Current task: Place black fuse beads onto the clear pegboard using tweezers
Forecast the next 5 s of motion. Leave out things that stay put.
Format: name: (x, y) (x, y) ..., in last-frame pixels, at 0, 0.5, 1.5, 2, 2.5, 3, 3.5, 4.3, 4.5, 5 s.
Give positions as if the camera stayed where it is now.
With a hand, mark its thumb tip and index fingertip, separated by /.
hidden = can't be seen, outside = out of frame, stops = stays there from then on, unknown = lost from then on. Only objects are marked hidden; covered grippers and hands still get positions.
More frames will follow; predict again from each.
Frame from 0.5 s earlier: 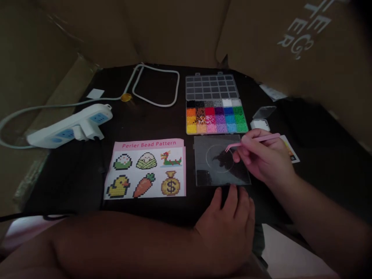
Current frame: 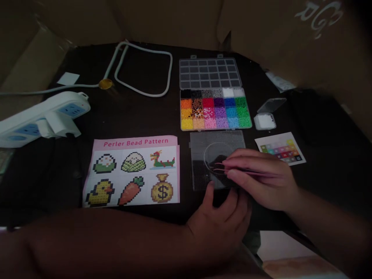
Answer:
pink tweezers: (246, 170) (238, 174) (235, 172) (234, 171) (232, 173) stops
right hand: (232, 170)/(224, 167) (225, 177)/(219, 173) (222, 176)/(215, 174) (221, 173)/(215, 174) (219, 175)/(213, 177) stops

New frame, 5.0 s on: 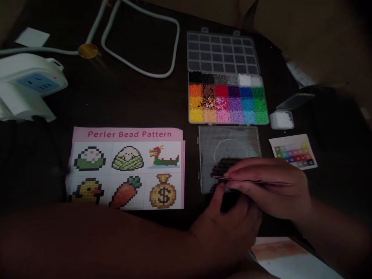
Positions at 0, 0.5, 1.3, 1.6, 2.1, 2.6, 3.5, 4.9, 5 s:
pink tweezers: (251, 181) (250, 181) (252, 179) (281, 155) (339, 95) (276, 94) (302, 118) (286, 119) (286, 119)
left hand: (253, 228)/(262, 212) (254, 229)/(262, 213) (253, 230)/(262, 212) (250, 230)/(258, 212) (248, 218)/(254, 207) (248, 218)/(254, 207) (249, 218)/(254, 206) (248, 220)/(255, 207) (249, 221)/(255, 208)
right hand: (232, 180)/(228, 184) (232, 180)/(227, 186) (234, 179)/(230, 182) (258, 159)/(261, 153) (292, 95)/(292, 90) (251, 88)/(251, 90) (279, 114)/(281, 112) (263, 116)/(264, 115) (263, 116)/(264, 115)

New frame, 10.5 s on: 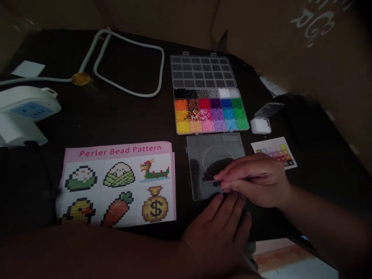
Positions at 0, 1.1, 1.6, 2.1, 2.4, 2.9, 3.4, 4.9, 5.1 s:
pink tweezers: (237, 179) (234, 179) (234, 180) (234, 179) (234, 179) (235, 178) (276, 118) (260, 119) (257, 121)
left hand: (246, 238)/(249, 214) (247, 237)/(249, 215) (247, 238)/(249, 216) (247, 237)/(249, 215) (247, 238)/(249, 216) (247, 238)/(250, 215) (244, 223)/(246, 210) (241, 218)/(246, 208) (243, 219)/(247, 208)
right hand: (223, 184)/(222, 187) (220, 187)/(220, 189) (220, 187)/(220, 189) (220, 187)/(219, 188) (219, 187)/(219, 188) (221, 186)/(221, 187) (257, 117)/(257, 111) (242, 116)/(240, 117) (240, 118)/(239, 117)

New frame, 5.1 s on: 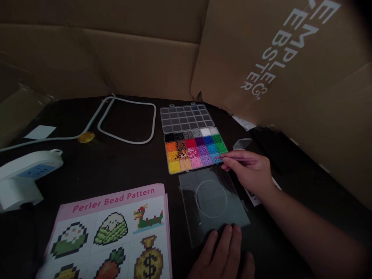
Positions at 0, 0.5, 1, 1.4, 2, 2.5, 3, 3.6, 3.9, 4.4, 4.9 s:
pink tweezers: (237, 159) (236, 160) (235, 159) (235, 160) (234, 160) (243, 172) (232, 214) (229, 219) stops
left hand: (247, 267)/(249, 251) (247, 265)/(248, 252) (247, 266)/(248, 251) (248, 268)/(249, 252) (248, 268)/(249, 251) (251, 278)/(251, 254) outside/(255, 258) outside/(256, 258) stops
right hand: (223, 158)/(222, 156) (222, 160)/(221, 158) (222, 159)/(221, 157) (222, 160)/(221, 158) (221, 159)/(220, 158) (227, 169)/(226, 167) (218, 218)/(213, 219) (219, 226)/(215, 230) stops

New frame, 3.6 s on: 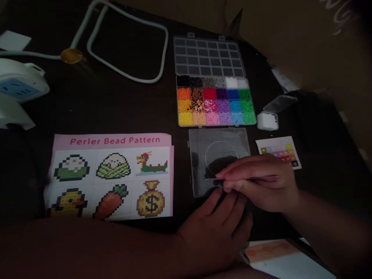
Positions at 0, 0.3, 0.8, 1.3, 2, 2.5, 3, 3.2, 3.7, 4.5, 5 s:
pink tweezers: (243, 178) (242, 179) (242, 180) (242, 179) (243, 180) (294, 112) (274, 115) (273, 115) (269, 116) stops
left hand: (244, 233)/(251, 214) (244, 234)/(251, 214) (245, 234)/(251, 214) (244, 234)/(251, 214) (243, 232)/(251, 215) (240, 223)/(247, 210) stops
right hand: (227, 182)/(224, 185) (225, 182)/(223, 187) (226, 182)/(223, 188) (226, 182)/(222, 187) (226, 184)/(223, 186) (273, 109)/(273, 105) (254, 110)/(252, 110) (253, 110)/(251, 110) (250, 112)/(248, 111) stops

